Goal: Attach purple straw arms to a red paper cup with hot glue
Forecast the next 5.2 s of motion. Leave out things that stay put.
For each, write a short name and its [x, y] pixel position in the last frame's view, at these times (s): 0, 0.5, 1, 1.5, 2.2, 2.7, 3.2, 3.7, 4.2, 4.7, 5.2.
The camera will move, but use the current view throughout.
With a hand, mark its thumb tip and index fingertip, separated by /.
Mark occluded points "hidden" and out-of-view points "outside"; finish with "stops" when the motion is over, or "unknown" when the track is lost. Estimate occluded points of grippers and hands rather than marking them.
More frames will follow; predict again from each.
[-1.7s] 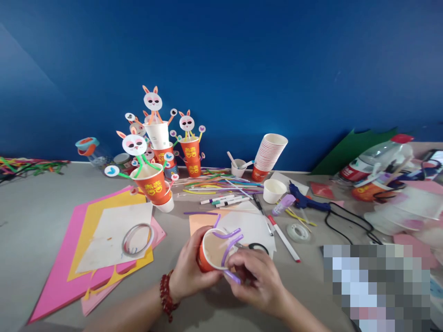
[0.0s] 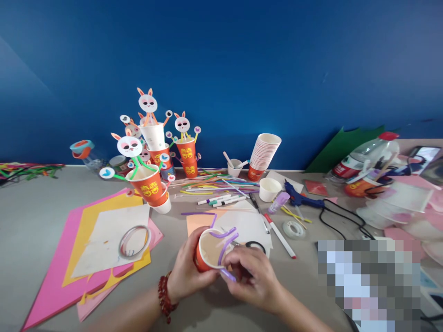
red paper cup with purple straws: [210, 251] [210, 251] [211, 252] [211, 252] [211, 252] [211, 253] [212, 252] [210, 253] [203, 259] [196, 260] [199, 263]
left hand: [218, 267]/[211, 231] [218, 266]/[210, 231] [218, 268]/[212, 232] [219, 268]/[212, 232] [217, 267]/[212, 232] [220, 271]/[211, 233] [220, 271]/[212, 233] [221, 275]/[210, 234] [192, 257]/[218, 246] [179, 237]/[215, 243] [186, 238]/[218, 246]
right hand: [229, 271]/[227, 272] [228, 273]/[227, 272] [229, 274]/[227, 273] [229, 275]/[227, 272] [229, 273]/[226, 272] [229, 274]/[226, 273] [225, 274]/[226, 272] [227, 279]/[224, 275] [244, 274]/[238, 255] [239, 256]/[235, 246] [235, 243]/[232, 239]

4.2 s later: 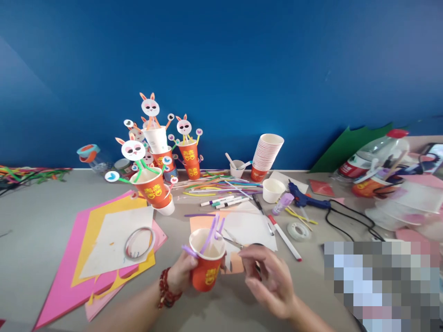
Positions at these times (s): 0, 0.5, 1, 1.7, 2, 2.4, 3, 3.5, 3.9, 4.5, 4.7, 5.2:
red paper cup with purple straws: [206, 261] [199, 262] [202, 265] [202, 263] [203, 259] [203, 257] [206, 256] [203, 256] [198, 254] [204, 247] stops
black-handled scissors: [242, 247] [242, 247] [242, 247] [242, 247] [242, 247] [242, 247] [242, 247] [242, 247] [242, 247] [245, 244] [249, 246] [272, 241]
left hand: [195, 259]/[221, 248] [182, 239]/[218, 245] [189, 240]/[221, 248] [189, 238]/[220, 251] [192, 233]/[218, 251] [192, 232]/[220, 245] [195, 233]/[222, 243] [191, 233]/[220, 242] [185, 234]/[215, 240] [195, 227]/[217, 235] stops
right hand: [247, 276]/[241, 257] [242, 258]/[238, 249] [238, 245]/[235, 241] [230, 239]/[229, 237] [228, 239]/[227, 239] [230, 241]/[228, 241] [238, 229]/[238, 237] [267, 211]/[265, 216] [250, 223]/[246, 217] [258, 264]/[259, 256] [260, 260]/[260, 258] [284, 256]/[283, 254]

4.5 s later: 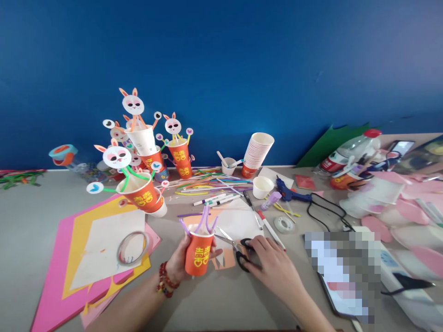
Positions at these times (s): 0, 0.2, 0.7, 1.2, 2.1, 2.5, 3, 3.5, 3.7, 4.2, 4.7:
red paper cup with purple straws: [199, 251] [200, 251] [199, 251] [200, 252] [201, 255] [200, 256] [197, 256] [164, 250] [171, 247] [203, 259] [202, 259]
black-handled scissors: [237, 247] [241, 247] [261, 239] stops
left hand: [190, 232]/[211, 237] [190, 232]/[210, 237] [190, 232]/[210, 236] [190, 233]/[210, 238] [191, 236]/[213, 240] [192, 236]/[212, 240] [188, 236]/[210, 238] [139, 241]/[182, 224] [148, 235]/[189, 224] [187, 249]/[219, 249] unknown
right hand: [249, 258]/[250, 251] [251, 254]/[251, 252] [271, 250]/[271, 247] [250, 250]/[251, 256] [239, 250]/[231, 251] [240, 240]/[241, 243] [237, 235]/[240, 233] [194, 272]/[197, 267] [188, 281]/[182, 283] [232, 240]/[221, 230] [227, 257]/[216, 235]

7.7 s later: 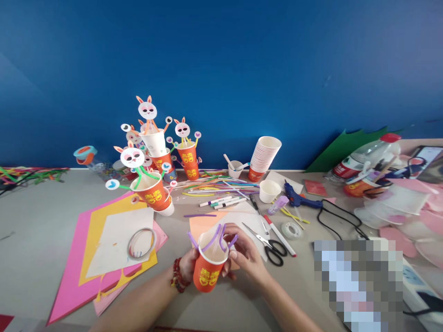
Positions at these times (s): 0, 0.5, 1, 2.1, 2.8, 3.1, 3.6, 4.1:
red paper cup with purple straws: [210, 264] [209, 263] [208, 263] [205, 260] [207, 262] [214, 250] [208, 245] [212, 246]
left hand: [197, 247]/[226, 264] [197, 242]/[226, 260] [193, 242]/[220, 265] [190, 234]/[217, 266] [191, 240]/[222, 261] [208, 255]/[221, 233] [218, 262]/[208, 225] [221, 261]/[212, 227]
right hand: [232, 252]/[222, 236] [233, 253]/[221, 237] [231, 253]/[220, 237] [229, 247]/[221, 237] [232, 247]/[222, 233] [238, 256]/[237, 245] [225, 268]/[217, 257] [226, 264]/[221, 260]

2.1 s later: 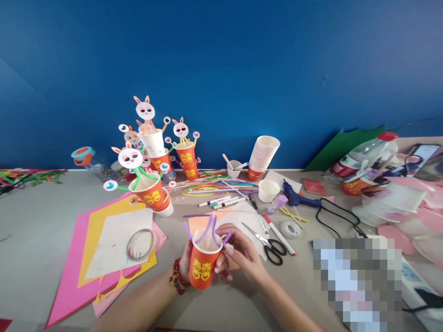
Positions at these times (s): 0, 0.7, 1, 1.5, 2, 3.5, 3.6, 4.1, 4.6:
red paper cup with purple straws: [204, 260] [206, 262] [213, 250] [207, 245] [211, 246] [203, 257] [203, 258] [203, 262] [204, 265]
left hand: [189, 234]/[216, 266] [190, 241]/[221, 261] [207, 256]/[220, 233] [217, 262]/[207, 225] [220, 261]/[211, 227] [187, 236]/[222, 246] [187, 232]/[220, 255] [188, 232]/[211, 272] [194, 234]/[208, 278]
right hand: [228, 247]/[220, 237] [231, 247]/[221, 233] [237, 255]/[236, 245] [224, 268]/[215, 257] [225, 264]/[220, 260] [233, 239]/[229, 232] [230, 245]/[226, 238] [225, 256]/[222, 250] [225, 264]/[225, 260]

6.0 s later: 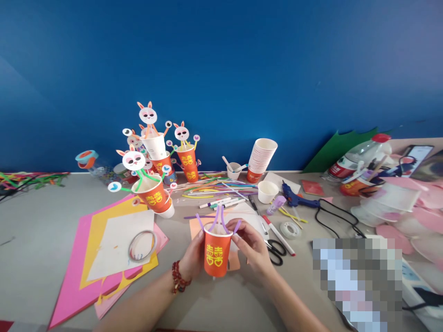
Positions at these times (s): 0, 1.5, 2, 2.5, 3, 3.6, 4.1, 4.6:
left hand: [205, 228]/[223, 231] [207, 232]/[219, 231] [209, 234]/[217, 230] [210, 236]/[215, 229] [208, 233]/[219, 233] [209, 237]/[214, 223] [210, 238]/[213, 221] [211, 234]/[214, 223]
right hand: [234, 235]/[230, 232] [235, 232]/[234, 237] [236, 233]/[234, 237] [236, 234]/[234, 238] [237, 234]/[237, 240] [233, 232]/[233, 233] [232, 235]/[231, 236] [240, 222]/[246, 237]

